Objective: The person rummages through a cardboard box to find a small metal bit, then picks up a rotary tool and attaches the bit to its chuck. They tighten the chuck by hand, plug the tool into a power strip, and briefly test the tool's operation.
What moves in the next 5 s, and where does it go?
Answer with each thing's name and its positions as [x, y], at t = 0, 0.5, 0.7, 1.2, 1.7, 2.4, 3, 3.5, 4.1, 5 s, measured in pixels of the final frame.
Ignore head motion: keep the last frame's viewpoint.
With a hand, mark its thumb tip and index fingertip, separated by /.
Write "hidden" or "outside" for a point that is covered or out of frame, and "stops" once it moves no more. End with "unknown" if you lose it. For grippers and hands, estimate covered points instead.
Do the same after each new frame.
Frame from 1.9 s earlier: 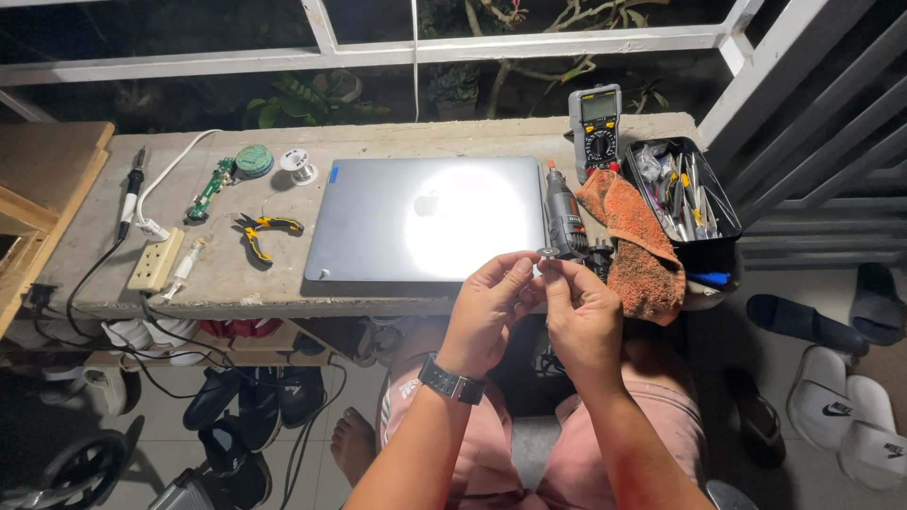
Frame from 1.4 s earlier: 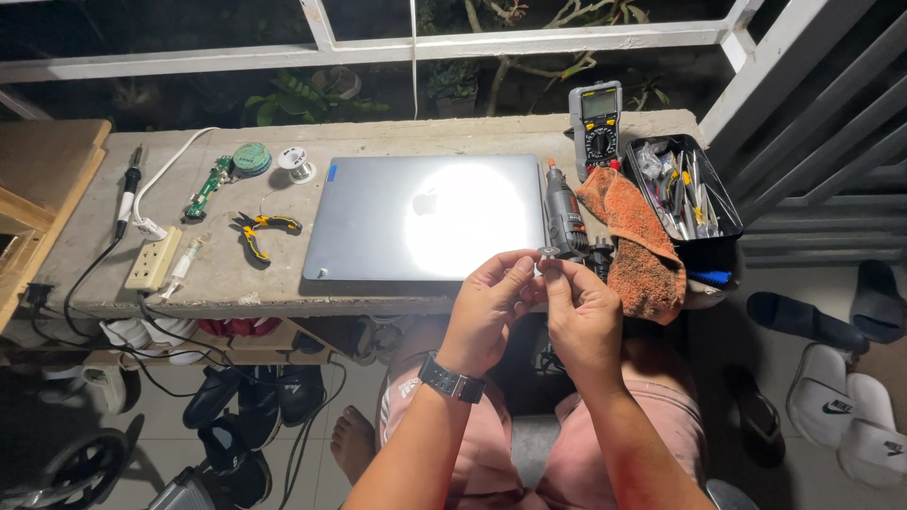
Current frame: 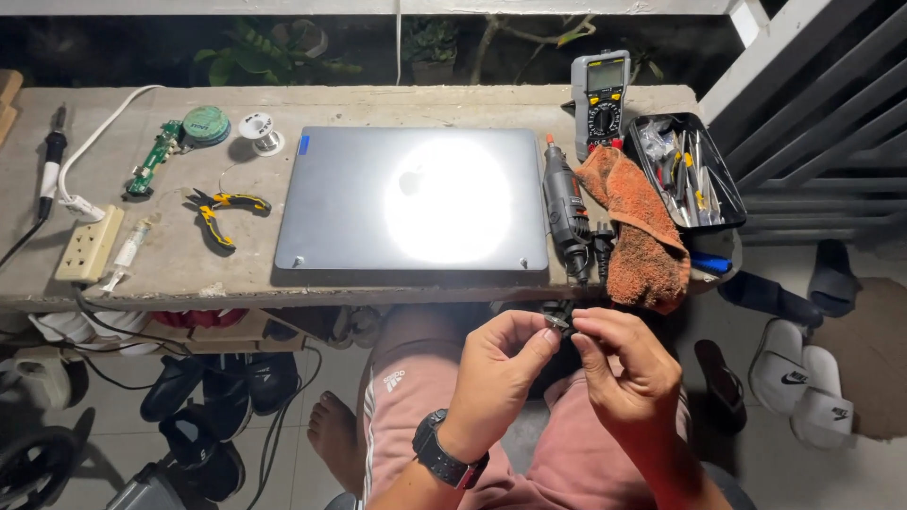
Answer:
small cutting disc on a metal mandrel: [558, 323] [563, 330] [561, 330] [556, 329] [554, 327] [552, 327] [549, 327] [537, 288] [538, 286] [549, 304]
left hand: [556, 334]/[556, 332] [564, 339]/[562, 343] [563, 341]/[560, 348] [557, 338]/[556, 345] [555, 336]/[555, 343] [552, 335]/[553, 341] [548, 333]/[550, 338] [535, 305]/[533, 294] [540, 308]/[533, 294] [548, 316]/[551, 308]
right hand: [579, 338]/[578, 325] [583, 336]/[574, 329] [583, 338]/[572, 329] [582, 338]/[567, 327] [578, 335]/[565, 326] [571, 334]/[560, 318] [569, 328]/[554, 318] [571, 316]/[564, 298] [570, 311]/[565, 299] [569, 309]/[557, 292]

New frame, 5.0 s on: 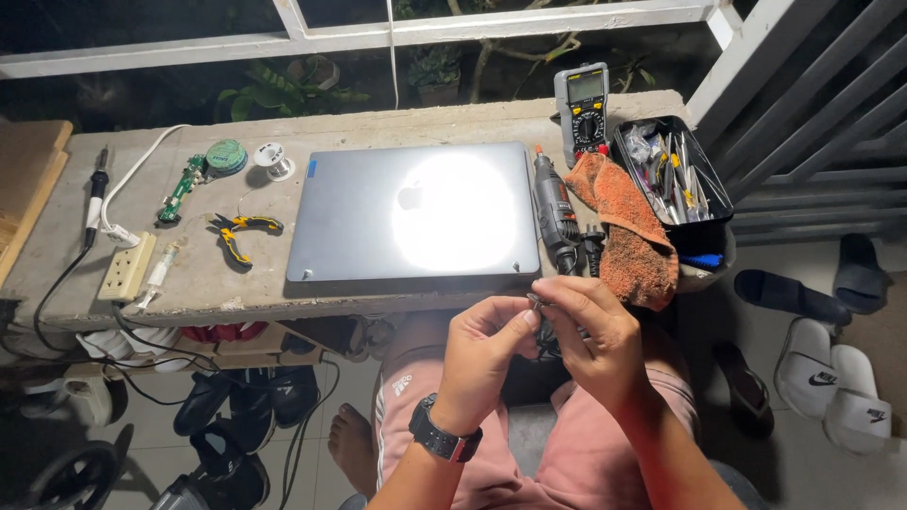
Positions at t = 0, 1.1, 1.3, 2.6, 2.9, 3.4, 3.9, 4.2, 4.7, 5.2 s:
small cutting disc on a metal mandrel: [534, 302] [539, 303] [539, 301] [540, 298] [534, 300] [531, 307] [524, 315] [511, 333] stops
left hand: [535, 314]/[539, 307] [534, 313]/[540, 309] [533, 310]/[539, 305] [529, 311]/[536, 302] [518, 301]/[531, 287] [521, 304]/[532, 294] [513, 319]/[526, 300] [502, 320]/[510, 324] [502, 331]/[509, 332] [505, 327]/[515, 331]
right hand: [552, 305]/[539, 290] [552, 305]/[537, 294] [553, 302]/[537, 291] [542, 322]/[537, 333] [538, 326]/[529, 328] [538, 331]/[536, 340] [534, 330]/[527, 327] [525, 334]/[520, 334] [524, 337]/[522, 346] [529, 336]/[525, 345]

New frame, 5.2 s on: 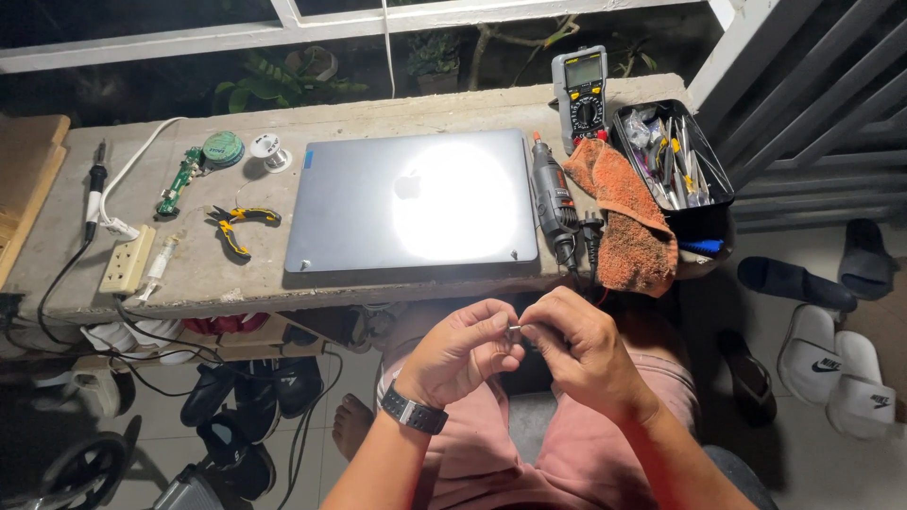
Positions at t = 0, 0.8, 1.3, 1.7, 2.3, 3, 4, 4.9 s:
small cutting disc on a metal mandrel: [512, 329] [510, 324] [509, 327] [509, 328] [510, 325] [521, 304] [523, 295] [374, 253]
grey and black corded rotary tool: [554, 203] [554, 203] [554, 203] [554, 203] [554, 203] [554, 203] [554, 203] [544, 177]
left hand: [505, 317]/[514, 322] [503, 313]/[514, 315] [503, 314]/[511, 325] [504, 315]/[512, 325] [503, 312]/[512, 318] [509, 310]/[516, 290] [521, 305]/[522, 279] [381, 255]/[378, 241]
right hand: [528, 326]/[525, 335] [526, 324]/[516, 330] [520, 323]/[513, 331] [521, 323]/[515, 332] [521, 324]/[515, 331] [534, 306]/[527, 308] [531, 299]/[528, 293] [535, 201]/[559, 163]

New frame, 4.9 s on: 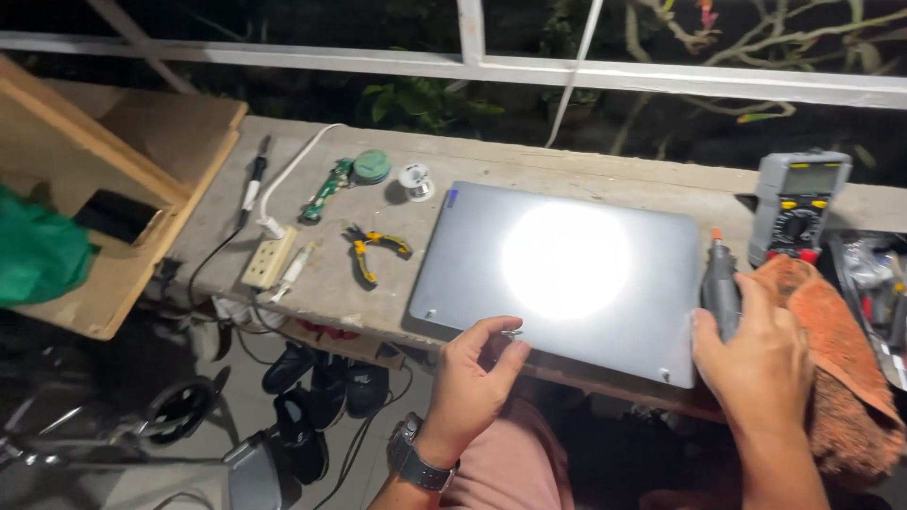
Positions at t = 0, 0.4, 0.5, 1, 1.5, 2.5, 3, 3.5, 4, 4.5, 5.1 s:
small cutting disc on a metal mandrel: [512, 334] [428, 313] [399, 301] [397, 286] stops
grey and black corded rotary tool: [723, 295] [722, 301] [724, 312] [812, 411] [731, 400] [590, 442] [569, 462] [545, 499] [509, 494] [483, 489] [491, 466]
orange grinding stone bit: [717, 234] [717, 229] [721, 231] [834, 321] [739, 307] [608, 356] [610, 380] [601, 431] [575, 438] [545, 432] [534, 425]
small metal wrench: hidden hidden hidden [732, 369] [732, 369] [732, 369] [732, 369] [732, 369] [737, 368] [743, 367] [527, 452]
left hand: [523, 345]/[521, 326] [423, 327]/[424, 308] [405, 310]/[404, 293] [395, 295]/[401, 275] [402, 295]/[398, 276] [613, 446]/[617, 423] [592, 473]/[602, 448] [573, 496]/[593, 473] [545, 485]/[552, 484] [514, 483]/[506, 473] [515, 473]/[503, 456]
right hand: [702, 316]/[742, 279] [705, 325]/[742, 285] [707, 331]/[745, 291] [791, 431]/[848, 405] [710, 419]/[761, 383] [774, 394]/[797, 355] outside [752, 489]/[753, 473] [759, 374]/[756, 368] [753, 394]/[757, 365] [547, 469]/[541, 468]

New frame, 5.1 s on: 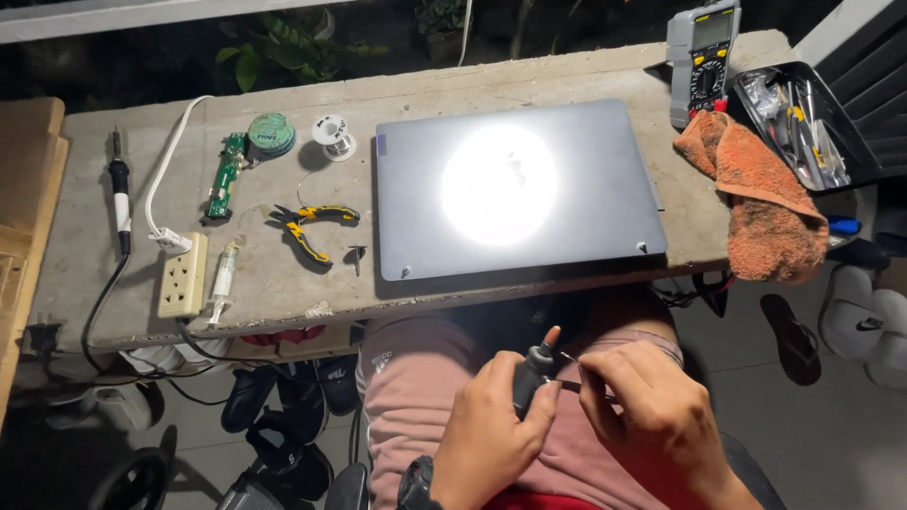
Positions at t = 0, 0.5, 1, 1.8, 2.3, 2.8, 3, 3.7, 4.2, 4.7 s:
grey and black corded rotary tool: [529, 388] [541, 395] [530, 399] [553, 405] [551, 413] [549, 454] [545, 469] [526, 467] [542, 479] [536, 447]
orange grinding stone bit: [551, 336] [568, 349] [561, 350] [578, 364] [580, 373] [598, 388] [605, 395] [587, 402] [600, 412] [588, 388]
small metal wrench: [570, 357] [567, 365] [564, 366] hidden hidden hidden [608, 417] [586, 424] [583, 398] [603, 389]
left hand: [551, 385]/[531, 376] [563, 398]/[536, 390] [558, 399]/[552, 383] [575, 410]/[556, 394] [582, 414]/[559, 423] [587, 426]/[577, 446] [588, 428]/[584, 456] [556, 423]/[565, 469] [570, 439]/[577, 481] [583, 431]/[554, 450]
right hand: [589, 366]/[583, 367] [587, 372]/[585, 380] [577, 377]/[569, 368] [588, 413]/[583, 392] [595, 396]/[586, 384] [613, 412]/[583, 402] [627, 425]/[587, 413] [608, 428]/[566, 406] [591, 387]/[588, 399] [573, 400]/[577, 405]

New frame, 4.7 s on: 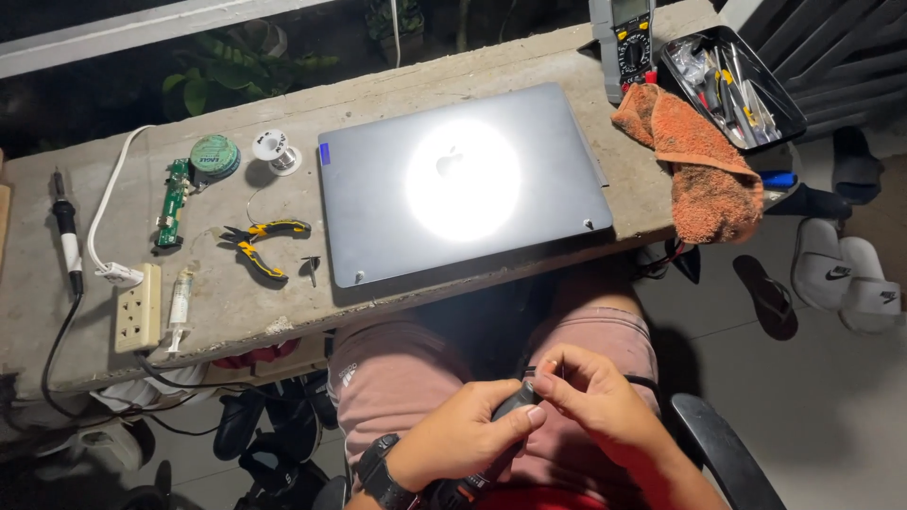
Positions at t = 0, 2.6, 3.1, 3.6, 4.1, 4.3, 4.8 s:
small cutting disc on a metal mandrel: [310, 266] [310, 266] [310, 266] [310, 266] [311, 270] [312, 271] [364, 405]
grey and black corded rotary tool: [497, 432] hidden hidden hidden [341, 442] [338, 449] [368, 465]
orange grinding stone bit: [548, 368] [728, 83] [680, 105] [620, 132] [542, 168] stops
right hand: [534, 382]/[540, 386] [722, 99]/[723, 85] [605, 141]/[599, 135] [544, 131]/[528, 135] [312, 252]/[311, 246] [307, 255]/[322, 254] [384, 406]/[369, 393]

